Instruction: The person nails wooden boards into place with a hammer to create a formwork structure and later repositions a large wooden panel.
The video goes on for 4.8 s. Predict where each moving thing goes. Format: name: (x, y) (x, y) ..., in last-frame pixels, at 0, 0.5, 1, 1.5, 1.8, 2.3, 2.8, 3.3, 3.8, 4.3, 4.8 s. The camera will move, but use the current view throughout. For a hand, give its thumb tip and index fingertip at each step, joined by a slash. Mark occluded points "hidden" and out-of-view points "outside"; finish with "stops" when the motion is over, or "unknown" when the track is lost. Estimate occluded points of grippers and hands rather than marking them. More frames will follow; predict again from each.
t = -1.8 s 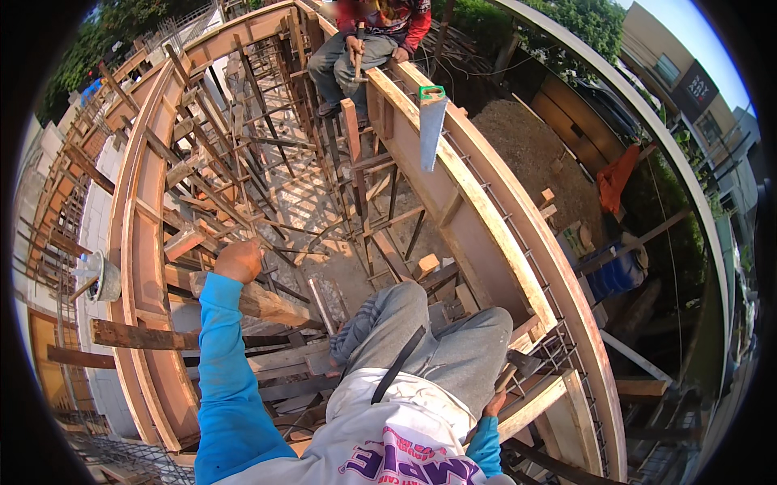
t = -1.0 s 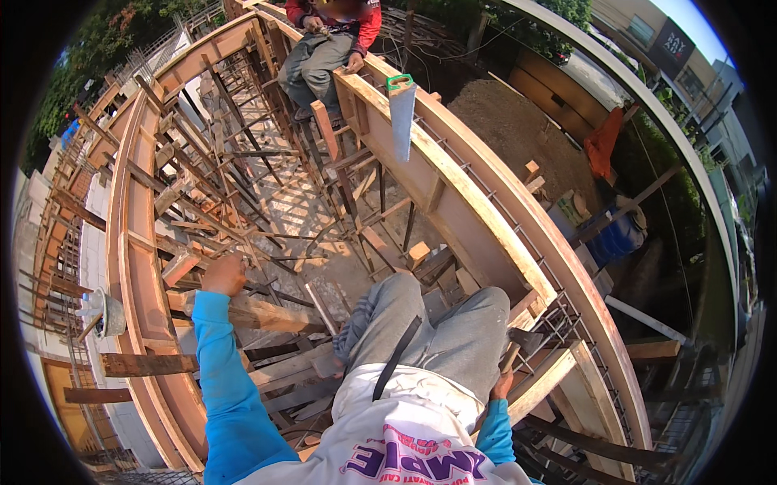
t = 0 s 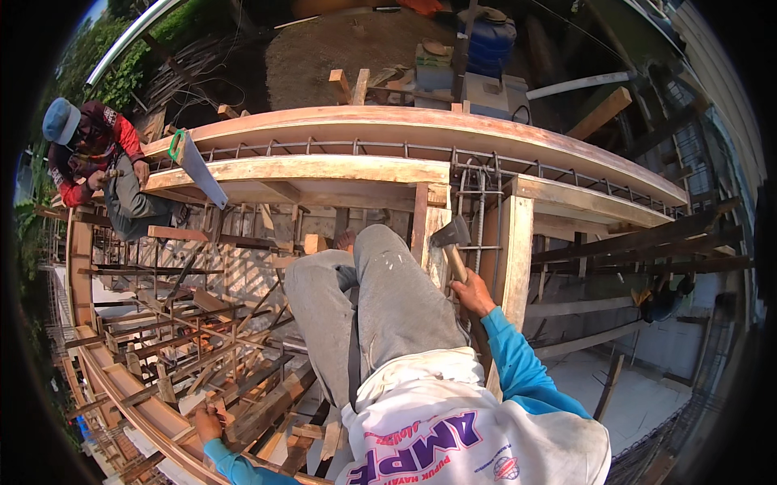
hatchet with wooden handle: (454, 255) (455, 242) (455, 245) (474, 187) (472, 150) (469, 145) (465, 133) (457, 158) (454, 156) (462, 131) (468, 113)
left hand: (213, 405)/(217, 409) (333, 236)/(336, 234) (427, 174)/(428, 174) (435, 168)/(435, 170) (437, 169)/(435, 169) (439, 168)/(438, 170) (438, 168)/(436, 172) (439, 168)/(438, 168) (437, 170)/(437, 169) stops
right hand: (454, 282)/(459, 273) (454, 266)/(458, 261) (455, 267)/(458, 266) (472, 205)/(475, 207) (470, 167)/(477, 171) (467, 162)/(477, 166) (467, 147)/(474, 152) (463, 166)/(475, 169) (460, 166)/(472, 172) (468, 143)/(479, 152) (469, 133)/(478, 143)

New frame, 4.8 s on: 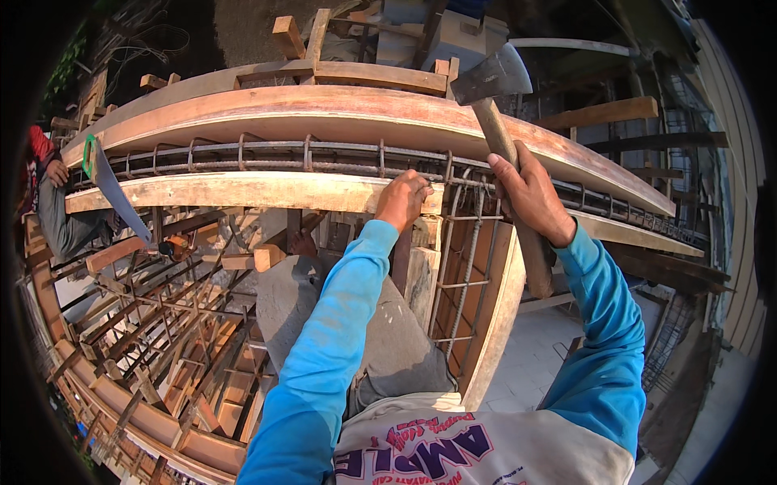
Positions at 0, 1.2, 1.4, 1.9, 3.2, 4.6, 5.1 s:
hatchet with wooden handle: (495, 131) (478, 162) (512, 107) (508, 118) (475, 197) (602, 148) (612, 151)
left hand: (430, 189)/(428, 189) (393, 190)/(388, 176) (389, 186)/(382, 173) (392, 186)/(385, 173) (397, 182)/(391, 169) stops
right hand: (493, 170)/(499, 177) (490, 190)/(496, 193) (516, 142)/(519, 149) (515, 155)/(521, 163) (494, 214)/(496, 212) (570, 161)/(563, 157) (575, 167)/(565, 162)

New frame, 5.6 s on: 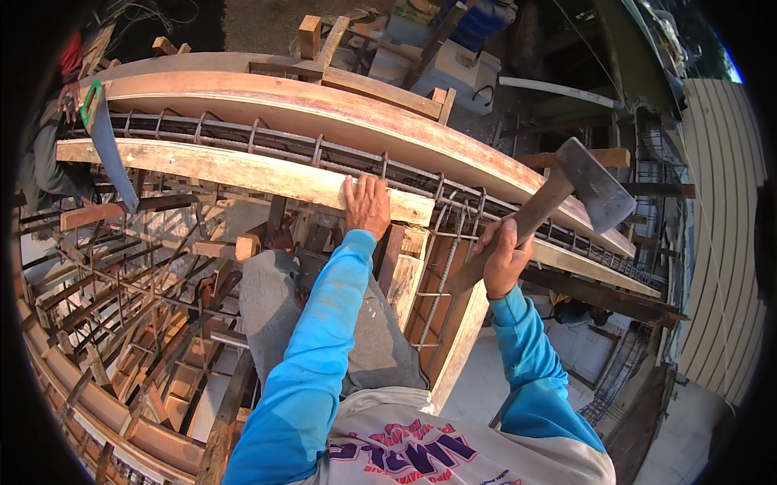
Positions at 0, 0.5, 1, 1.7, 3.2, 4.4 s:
hatchet with wooden handle: (544, 202) (519, 212) (446, 280) (434, 275) (418, 281) (461, 219)
left hand: (388, 192)/(382, 182) (392, 194)/(385, 184) (353, 212)/(349, 188) outside outside outside
right hand: (511, 222)/(503, 222) (490, 239)/(484, 240) (439, 308)/(441, 313) (428, 291)/(432, 282) (415, 305)/(426, 289) (446, 233)/(467, 227)

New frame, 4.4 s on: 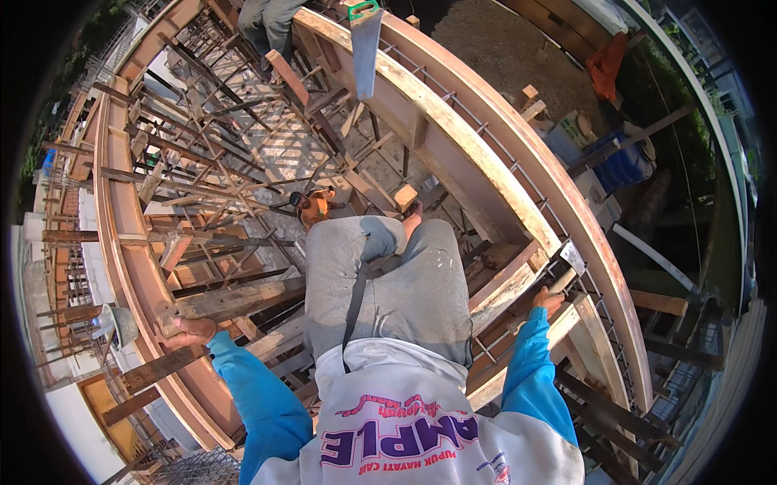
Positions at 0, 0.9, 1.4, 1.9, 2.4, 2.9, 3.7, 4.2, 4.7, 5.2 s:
hatchet with wooden handle: (563, 280) (554, 295) (554, 295) (554, 295) hidden hidden hidden hidden hidden hidden
left hand: (176, 318)/(158, 325) (190, 308)/(167, 315) (194, 300)/(169, 308) (210, 443)/(210, 461) (299, 418)/(301, 441) (299, 421)/(302, 440) (305, 418)/(306, 439) (305, 418)/(305, 439) (310, 419)/(312, 440) (303, 417)/(305, 437)
right hand: (546, 286)/(560, 292) (493, 258)/(501, 248) (488, 255)/(494, 245) (495, 252)/(501, 243) (346, 229)/(349, 209) (165, 317)/(166, 295) (177, 292)/(182, 278) (187, 286)/(190, 271) (186, 291)/(185, 285) (183, 281)/(182, 265)

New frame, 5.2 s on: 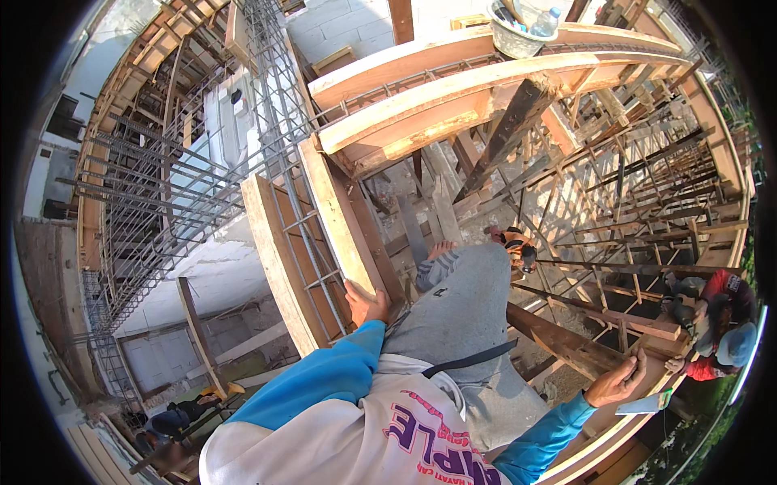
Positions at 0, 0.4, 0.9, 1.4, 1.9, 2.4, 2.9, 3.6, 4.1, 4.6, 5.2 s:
left hand: (380, 292)/(345, 280) (364, 247)/(328, 246) (355, 237)/(322, 235) (354, 241)/(324, 238) (362, 242)/(330, 240) (364, 246)/(333, 244) (361, 243)/(331, 241) (403, 178)/(375, 156) (554, 87)/(530, 58) (548, 84)/(520, 58) (541, 80)/(519, 58)
right hand: (638, 362)/(643, 353) (641, 362)/(645, 350) (645, 373)/(643, 363) (640, 375)/(639, 369) (650, 380)/(648, 376) (659, 378)/(655, 375) (652, 372)/(646, 368) (640, 371)/(639, 364) (639, 374)/(640, 362) (531, 263)/(531, 259) (504, 258)/(502, 262)

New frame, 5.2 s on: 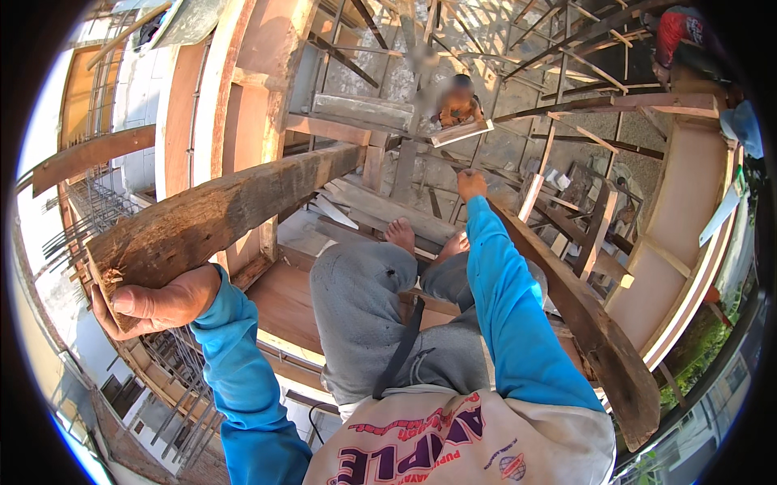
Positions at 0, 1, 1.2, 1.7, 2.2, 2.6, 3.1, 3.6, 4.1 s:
left hand: (112, 298)/(96, 293) (134, 305)/(119, 279) (168, 286)/(158, 266) (205, 270)/(195, 258) (217, 272)/(204, 263) (224, 285)/(209, 276) (317, 118)/(315, 112) (324, 108)/(324, 109) (324, 111)/(324, 107)
right hand: (459, 172)/(463, 173) (457, 173)/(465, 176) (460, 169)/(467, 170) (460, 170)/(470, 175) (454, 173)/(469, 180) (457, 179)/(471, 187) (475, 176)/(488, 183) (464, 156)/(478, 168) (453, 155)/(461, 165)

